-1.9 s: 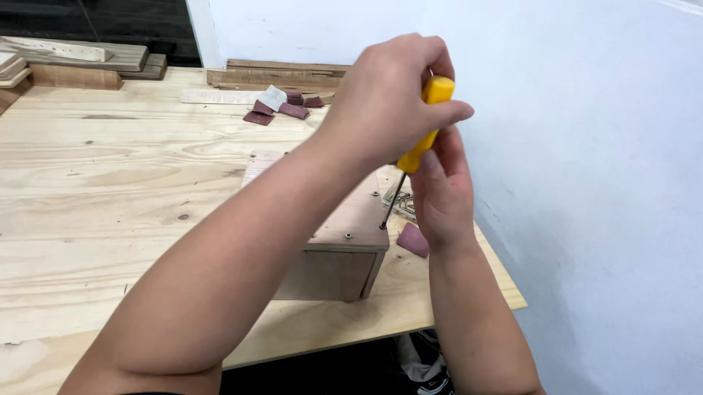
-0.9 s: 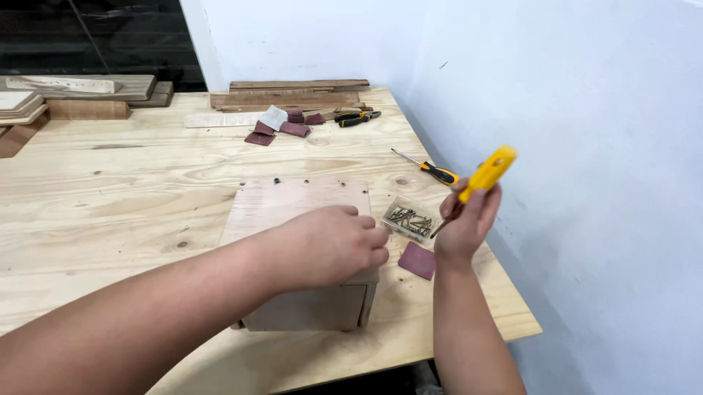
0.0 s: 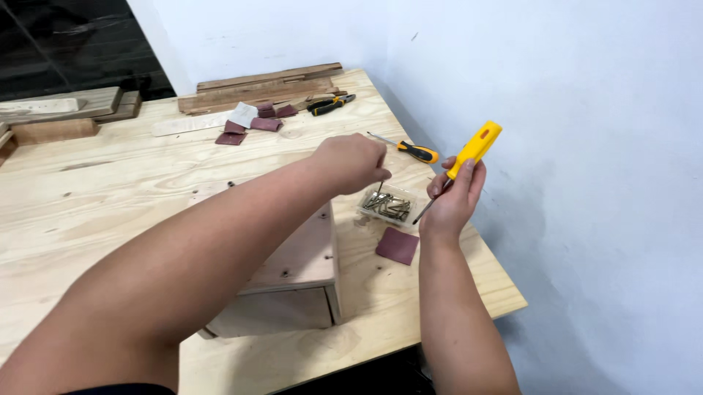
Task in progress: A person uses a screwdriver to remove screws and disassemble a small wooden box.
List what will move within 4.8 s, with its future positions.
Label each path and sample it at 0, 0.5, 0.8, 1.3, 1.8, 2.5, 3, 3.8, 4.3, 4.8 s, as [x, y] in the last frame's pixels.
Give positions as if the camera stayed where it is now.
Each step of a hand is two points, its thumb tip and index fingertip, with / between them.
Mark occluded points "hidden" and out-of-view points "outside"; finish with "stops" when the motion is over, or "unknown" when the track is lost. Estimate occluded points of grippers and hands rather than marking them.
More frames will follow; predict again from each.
yellow-handled screwdriver: [461, 163] [436, 164] [420, 168] [383, 188] [382, 262] [413, 158] [366, 152] [323, 156] [318, 158] [314, 159]
small wooden box: [280, 255] [266, 252] [272, 256] [278, 271] [274, 286] [271, 290] [270, 292] [149, 321] stops
metal screw: [380, 189] [373, 258] [373, 258] [373, 258] hidden hidden hidden hidden hidden hidden
left hand: [386, 173]/[371, 170] [310, 168]/[304, 170] [327, 180]/[319, 189] [345, 217]/[333, 219] [330, 221]/[331, 234] [319, 219]/[331, 224] [315, 220]/[332, 221] [297, 47]/[352, 98] [398, 52]/[365, 100] [326, 95]/[339, 81]
right hand: [473, 163]/[467, 154] [444, 160]/[438, 154] [427, 157]/[418, 156] [363, 200]/[375, 196] [388, 272]/[386, 263] [429, 141]/[400, 140] [401, 126]/[350, 143] [354, 120]/[348, 181] [323, 166]/[338, 141] [302, 143]/[312, 114]

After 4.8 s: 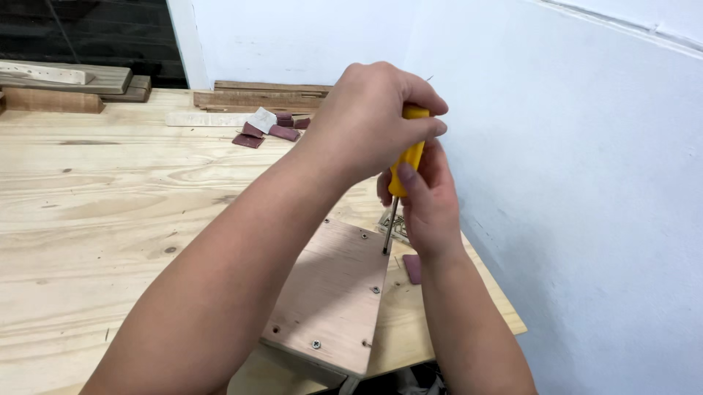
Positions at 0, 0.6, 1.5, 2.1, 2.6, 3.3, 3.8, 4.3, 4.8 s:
yellow-handled screwdriver: [403, 176] [408, 169] [409, 165] [405, 162] [406, 161] [371, 118] [370, 126] [377, 144] [389, 154]
left hand: [436, 124]/[440, 114] [442, 132]/[436, 115] [430, 112]/[461, 106] [439, 120]/[439, 100] [442, 124]/[425, 109] [388, 51]/[382, 34] [395, 65]/[390, 53] [409, 91]/[409, 85] [421, 102]/[417, 98]
right hand: [402, 160]/[399, 136] [425, 166]/[410, 142] [425, 161]/[393, 156] [427, 163]/[402, 148] [407, 170]/[403, 150] [378, 249]/[384, 237] [397, 232]/[387, 236] [407, 210]/[412, 195] [401, 212]/[402, 204]

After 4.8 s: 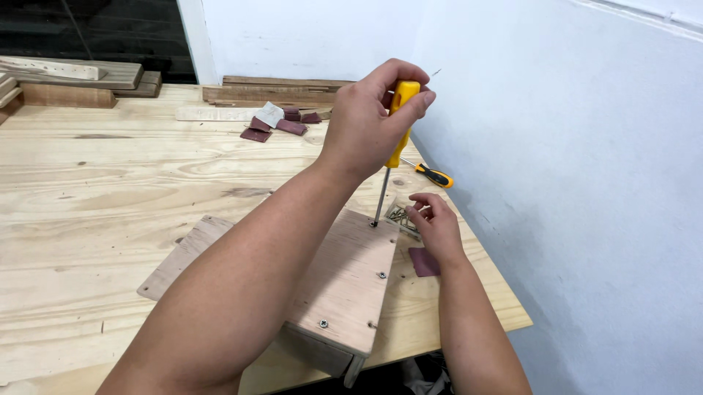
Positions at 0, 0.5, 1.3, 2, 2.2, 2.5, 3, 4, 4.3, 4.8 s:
yellow-handled screwdriver: [397, 148] [391, 144] [393, 148] [407, 108] [404, 109] [392, 144] [396, 148] [393, 147] stops
left hand: [430, 95]/[426, 90] [425, 91]/[421, 85] [432, 104]/[427, 93] [436, 111]/[408, 93] [438, 98]/[406, 103] [416, 98]/[422, 83] [423, 98]/[443, 92] [421, 115]/[399, 103] [429, 113]/[398, 106] [423, 109]/[387, 99]
right hand: [408, 207]/[409, 200] [408, 210]/[407, 204] [406, 211]/[406, 205] [383, 137]/[387, 140] [380, 133]/[401, 155] [385, 131]/[389, 140] [418, 126]/[386, 150] [409, 137]/[404, 119] [409, 137]/[384, 145] [386, 139]/[391, 119]

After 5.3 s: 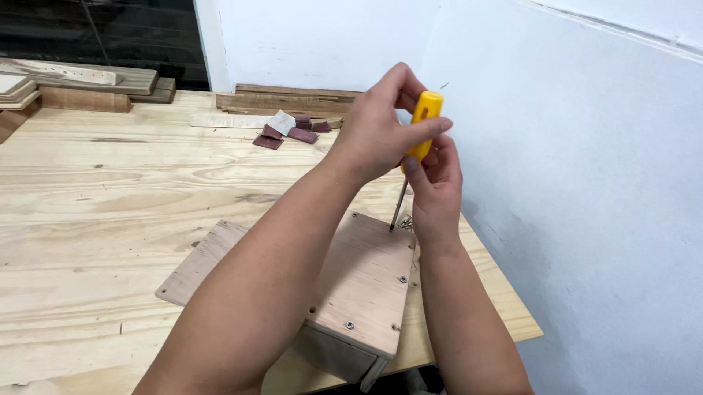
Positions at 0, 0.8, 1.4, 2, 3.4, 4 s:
yellow-handled screwdriver: [415, 151] [411, 156] [412, 159] [418, 163] [420, 151] [429, 157]
left hand: [443, 129]/[427, 103] [456, 120]/[434, 129] [458, 113]/[438, 124] [471, 127]/[433, 134] [452, 111]/[434, 102] [442, 119]/[456, 96]
right hand: [406, 155]/[417, 130] [432, 142]/[406, 140] [429, 148]/[406, 126] [428, 153]/[420, 119] [436, 147]/[409, 148] [442, 148]/[424, 141]

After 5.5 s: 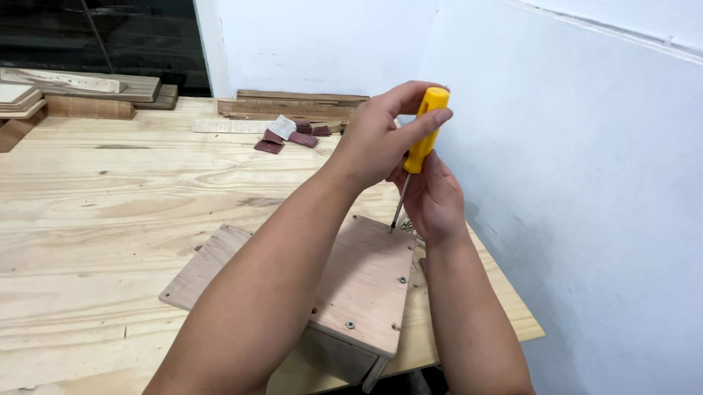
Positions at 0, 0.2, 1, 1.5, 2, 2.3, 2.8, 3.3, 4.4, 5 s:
yellow-handled screwdriver: [417, 154] [416, 151] [421, 149] [412, 154] [410, 154] [403, 136] [394, 105] stops
metal screw: [392, 229] [392, 229] [392, 229] [392, 229] [392, 229] [392, 229] hidden hidden [391, 229] [417, 206]
left hand: [446, 123]/[428, 101] [454, 125]/[430, 103] [454, 130]/[437, 111] [453, 124]/[442, 97] [454, 118]/[451, 97] [427, 94]/[428, 82] [414, 95]/[412, 89] [413, 98]/[411, 94] stops
right hand: [429, 152]/[406, 141] [419, 155]/[421, 135] [408, 158]/[419, 131] [420, 153]/[407, 135] [415, 157]/[405, 141] [412, 163]/[407, 159] [390, 225]/[406, 232] [393, 220]/[416, 229] [407, 217]/[407, 233] [426, 206]/[424, 206]

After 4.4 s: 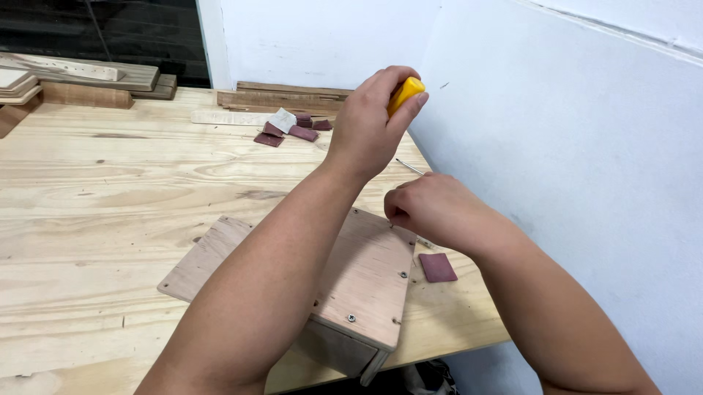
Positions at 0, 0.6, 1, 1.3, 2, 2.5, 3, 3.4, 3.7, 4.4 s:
yellow-handled screwdriver: [401, 101] [400, 100] [394, 134] [392, 129] [389, 133] [388, 132] [392, 110] [387, 103] [400, 115] [377, 136]
metal screw: [393, 223] [419, 201] hidden hidden hidden hidden hidden hidden hidden hidden
left hand: [420, 93]/[418, 89] [421, 91]/[417, 88] [419, 93]/[414, 92] [415, 92]/[409, 88] [414, 95]/[405, 90] [412, 94]/[403, 90] [421, 104]/[391, 95] [406, 100]/[377, 87] [410, 82]/[410, 84] [397, 82]/[403, 72]
right hand: [409, 212]/[409, 227] [427, 201]/[425, 201] [410, 192]/[411, 191] [378, 165]/[378, 144] [381, 153]/[378, 143] [380, 152]/[376, 144] [372, 134]/[376, 100] [364, 125]/[367, 120] [374, 130]/[379, 135] [398, 109]/[366, 112]

